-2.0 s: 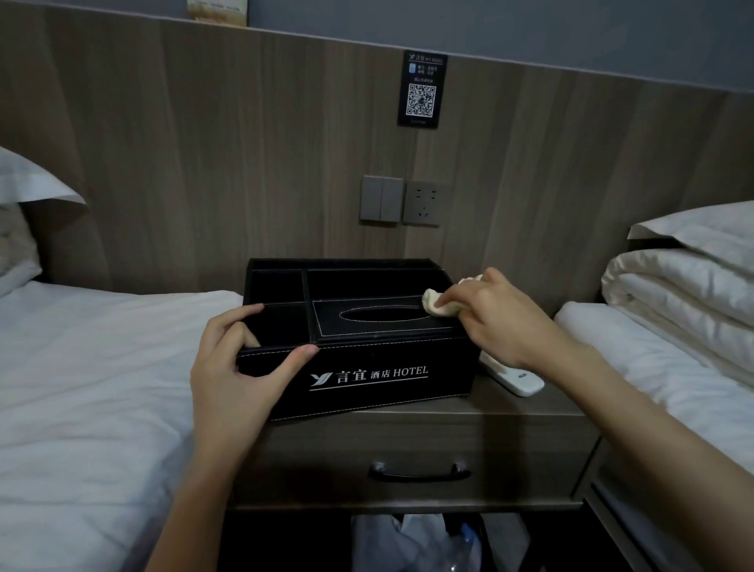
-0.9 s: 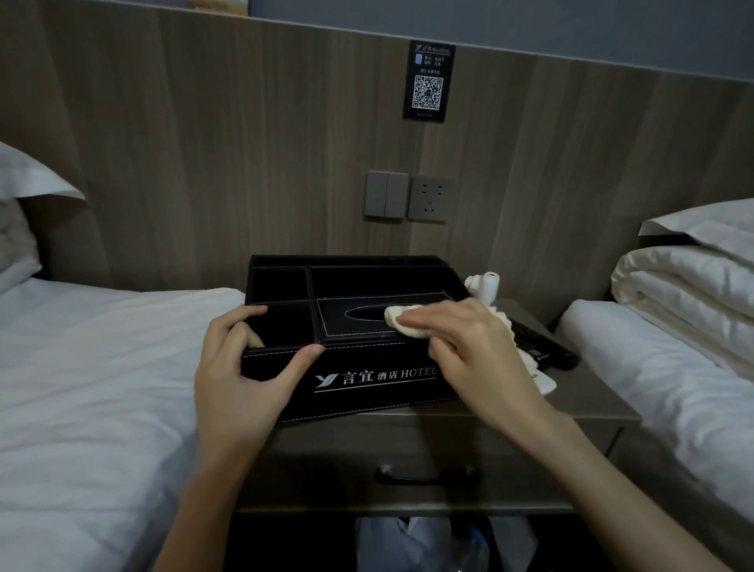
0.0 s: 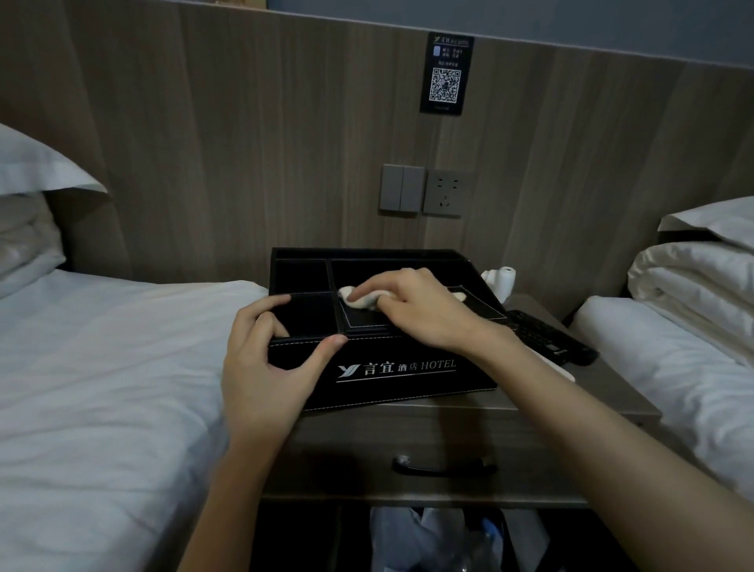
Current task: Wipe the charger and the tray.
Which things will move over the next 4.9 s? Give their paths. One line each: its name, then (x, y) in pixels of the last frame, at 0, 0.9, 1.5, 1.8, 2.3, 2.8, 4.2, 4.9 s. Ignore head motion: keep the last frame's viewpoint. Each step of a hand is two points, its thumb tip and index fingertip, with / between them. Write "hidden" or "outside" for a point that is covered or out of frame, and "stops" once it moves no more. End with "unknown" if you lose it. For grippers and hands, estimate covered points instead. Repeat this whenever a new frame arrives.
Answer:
black leather hotel organizer tray: (383, 331) (375, 331) (381, 327) (376, 328) (370, 328) (382, 325) (393, 313) (387, 319)
cream polka-dot cloth: (368, 298) (360, 293) (377, 253) (279, 227) (295, 254) (422, 254) (317, 272) (415, 320)
left hand: (338, 335)/(290, 351) (330, 349)/(276, 286) (334, 348)/(278, 282) (339, 350)/(275, 280) (334, 349)/(287, 339) (334, 348)/(284, 342) (318, 363)/(278, 300) (307, 374)/(271, 307)
right hand: (383, 295)/(350, 293) (363, 295)/(338, 285) (392, 250)/(350, 236) (288, 228)/(262, 219) (298, 253)/(282, 245) (435, 267)/(408, 253) (319, 306)/(262, 285) (425, 373)/(370, 357)

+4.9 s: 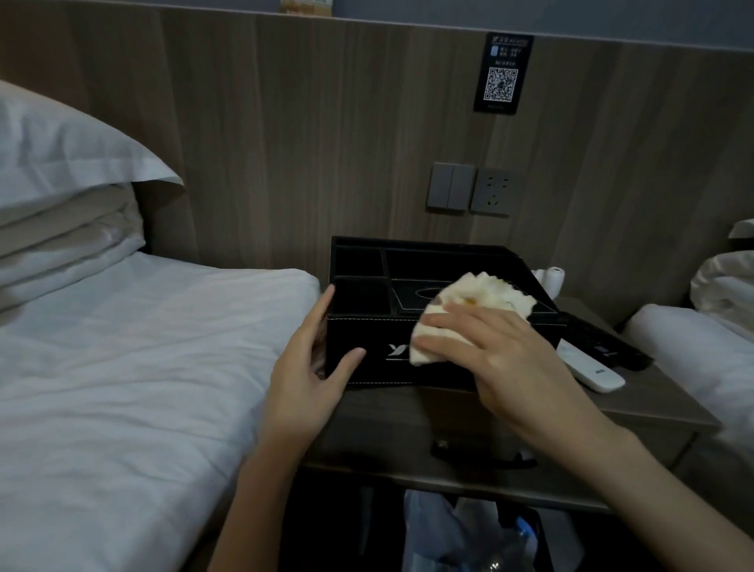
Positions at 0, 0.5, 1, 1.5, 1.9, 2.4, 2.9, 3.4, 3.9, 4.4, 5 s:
black leather hotel organizer tray: (438, 304) (439, 313) (441, 317) (441, 314) (440, 317) (440, 316) (441, 316) (439, 317) (419, 308) (413, 309) (412, 307)
cream polka-dot cloth: (465, 307) (370, 334) (360, 383) (394, 338) (400, 395) (442, 359) (491, 349) (482, 372) (495, 316) (469, 381) (509, 381)
left hand: (361, 351)/(333, 286) (299, 316)/(332, 304) (293, 315)/(330, 303) (340, 336)/(326, 302) (338, 336)/(324, 300) (361, 347)/(358, 303) (374, 348)/(393, 304) (410, 338)/(422, 297) (386, 318)/(389, 285) (370, 319)/(385, 286) (367, 324)/(385, 287)
right hand: (472, 358)/(421, 338) (363, 353)/(350, 318) (349, 407)/(331, 393) (381, 356)/(366, 330) (391, 425)/(374, 407) (426, 380)/(406, 348) (481, 370)/(460, 352) (455, 403)/(433, 380) (484, 346)/(459, 317) (442, 402)/(422, 380) (487, 402)/(469, 376)

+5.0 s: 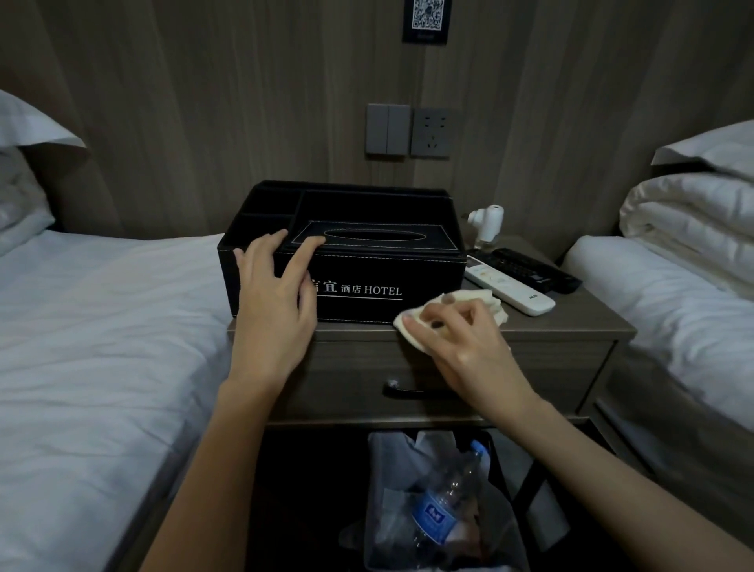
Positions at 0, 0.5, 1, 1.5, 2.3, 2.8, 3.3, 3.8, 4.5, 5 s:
black leather hotel organizer tray: (345, 251) (344, 253) (342, 255) (394, 255) (392, 263) (382, 283) (394, 270) stops
cream polka-dot cloth: (448, 314) (473, 269) (461, 286) (359, 319) (350, 349) (392, 264) (419, 353) (429, 260) (466, 256) (473, 340)
left hand: (301, 273)/(314, 233) (395, 326)/(385, 262) (400, 322)/(381, 263) (320, 251)/(320, 223) (324, 262)/(343, 253) (336, 273)/(343, 244) stops
right hand: (428, 336)/(410, 315) (483, 279)/(439, 227) (470, 289)/(431, 245) (369, 321)/(339, 262) (348, 351)/(346, 344) (414, 282)/(392, 259) (398, 379)/(386, 369) (433, 279)/(417, 251) (463, 271)/(456, 257) (444, 365)/(437, 358)

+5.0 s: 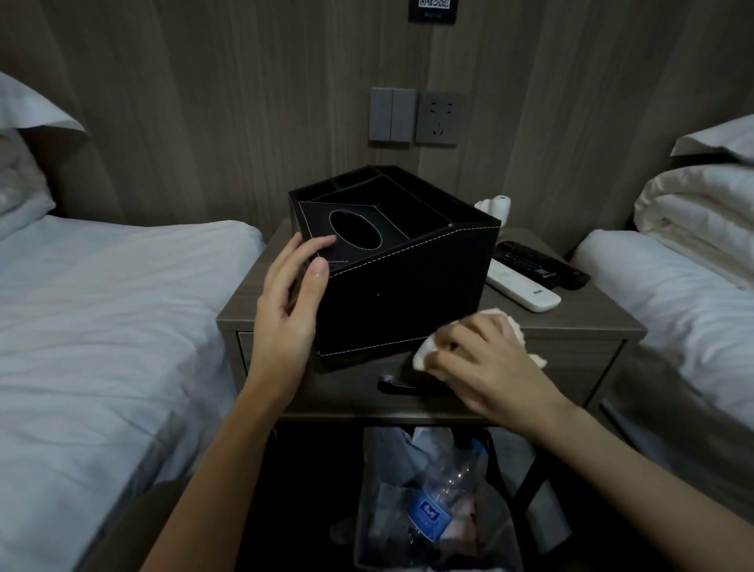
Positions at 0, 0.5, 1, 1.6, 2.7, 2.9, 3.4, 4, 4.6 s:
black leather hotel organizer tray: (391, 259) (393, 258) (391, 254) (347, 261) (353, 252) (345, 254) (350, 253) (358, 243) (358, 253)
cream polka-dot cloth: (471, 336) (468, 241) (506, 273) (446, 306) (316, 262) (294, 254) (303, 331) (326, 280) (392, 219)
left hand: (321, 263)/(335, 237) (320, 263)/(334, 239) (368, 309)/(357, 297) (356, 313)/(323, 249) (238, 234)/(237, 206) (242, 242)/(235, 211) (244, 251)/(235, 218) (253, 248)/(233, 208) (314, 245)/(324, 185)
right hand: (440, 362)/(433, 354) (476, 261)/(466, 246) (515, 284)/(518, 211) (460, 312)/(412, 233) (323, 267)/(284, 217) (303, 265)/(288, 217) (312, 335)/(288, 312) (336, 289)/(303, 257) (411, 229)/(380, 189)

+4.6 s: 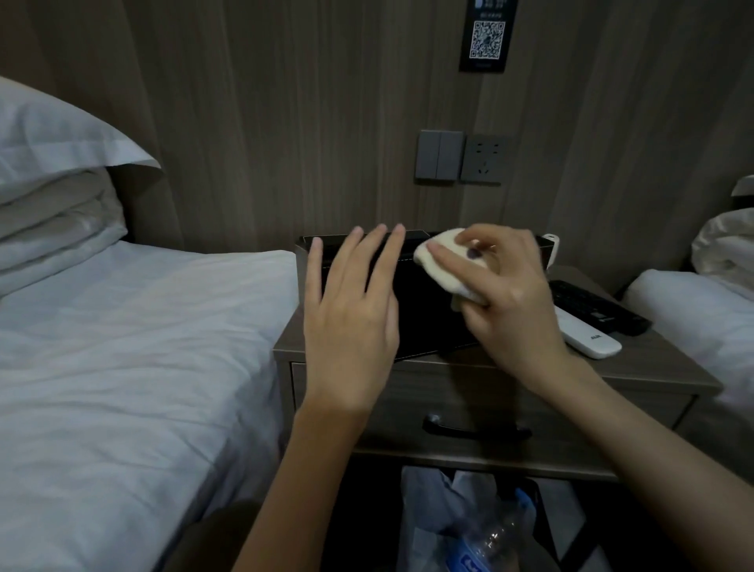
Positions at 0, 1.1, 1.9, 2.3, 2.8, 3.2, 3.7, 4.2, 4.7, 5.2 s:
black leather hotel organizer tray: (422, 295) (390, 283) (398, 297) (399, 295) (394, 298) (390, 298) (380, 294) (433, 299) (420, 301) (429, 306)
cream polka-dot cloth: (452, 262) (420, 308) (452, 349) (496, 256) (508, 363) (551, 321) (519, 355) (412, 369) (406, 308) (419, 394)
left hand: (376, 284)/(390, 228) (339, 245)/(345, 250) (369, 283)/(407, 239) (381, 287)/(409, 241) (388, 297)/(411, 239) (437, 340)/(422, 262) (405, 310)/(392, 265) (352, 268)/(366, 261) (363, 293)/(364, 249) (375, 298)/(360, 253)
right hand: (471, 272)/(442, 233) (391, 321)/(364, 291) (420, 356)/(401, 341) (503, 257)/(476, 244) (489, 389)/(458, 365) (544, 298)/(519, 231) (506, 316)/(478, 259) (410, 345)/(368, 263) (399, 310)/(402, 289) (419, 397)/(410, 391)

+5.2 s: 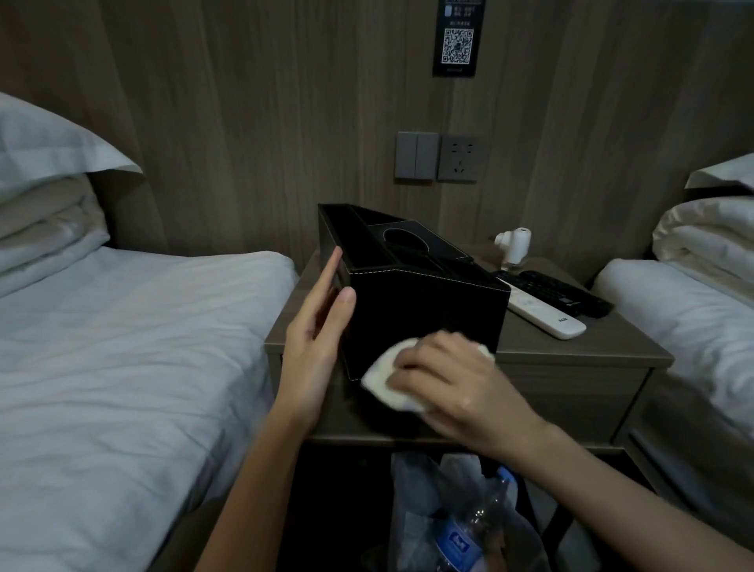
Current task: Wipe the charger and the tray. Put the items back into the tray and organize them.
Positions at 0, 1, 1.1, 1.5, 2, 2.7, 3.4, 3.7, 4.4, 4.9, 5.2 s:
black leather hotel organizer tray: (406, 292) (410, 289) (410, 290) (414, 292) (419, 283) (403, 280) (335, 252) (350, 235) (374, 233) (385, 232) (392, 234)
cream polka-dot cloth: (401, 373) (472, 280) (471, 300) (492, 368) (542, 278) (587, 293) (587, 293) (536, 288) (419, 306) (440, 310) (440, 310)
left hand: (358, 287)/(344, 248) (371, 296)/(340, 248) (367, 299)/(340, 249) (369, 299)/(343, 251) (409, 322)/(418, 273) (408, 340)/(420, 288) (380, 311)/(350, 258) (364, 269)/(338, 269) (330, 233)/(303, 248) (322, 235)/(315, 236) (327, 239)/(322, 239)
right hand: (403, 378)/(394, 373) (471, 288)/(464, 276) (466, 305)/(461, 296) (496, 385)/(475, 373) (559, 288)/(536, 268) (500, 302)/(459, 292) (454, 275)/(451, 240) (521, 287)/(535, 268) (433, 283)/(417, 276) (438, 259)/(431, 220) (454, 259)/(440, 225)

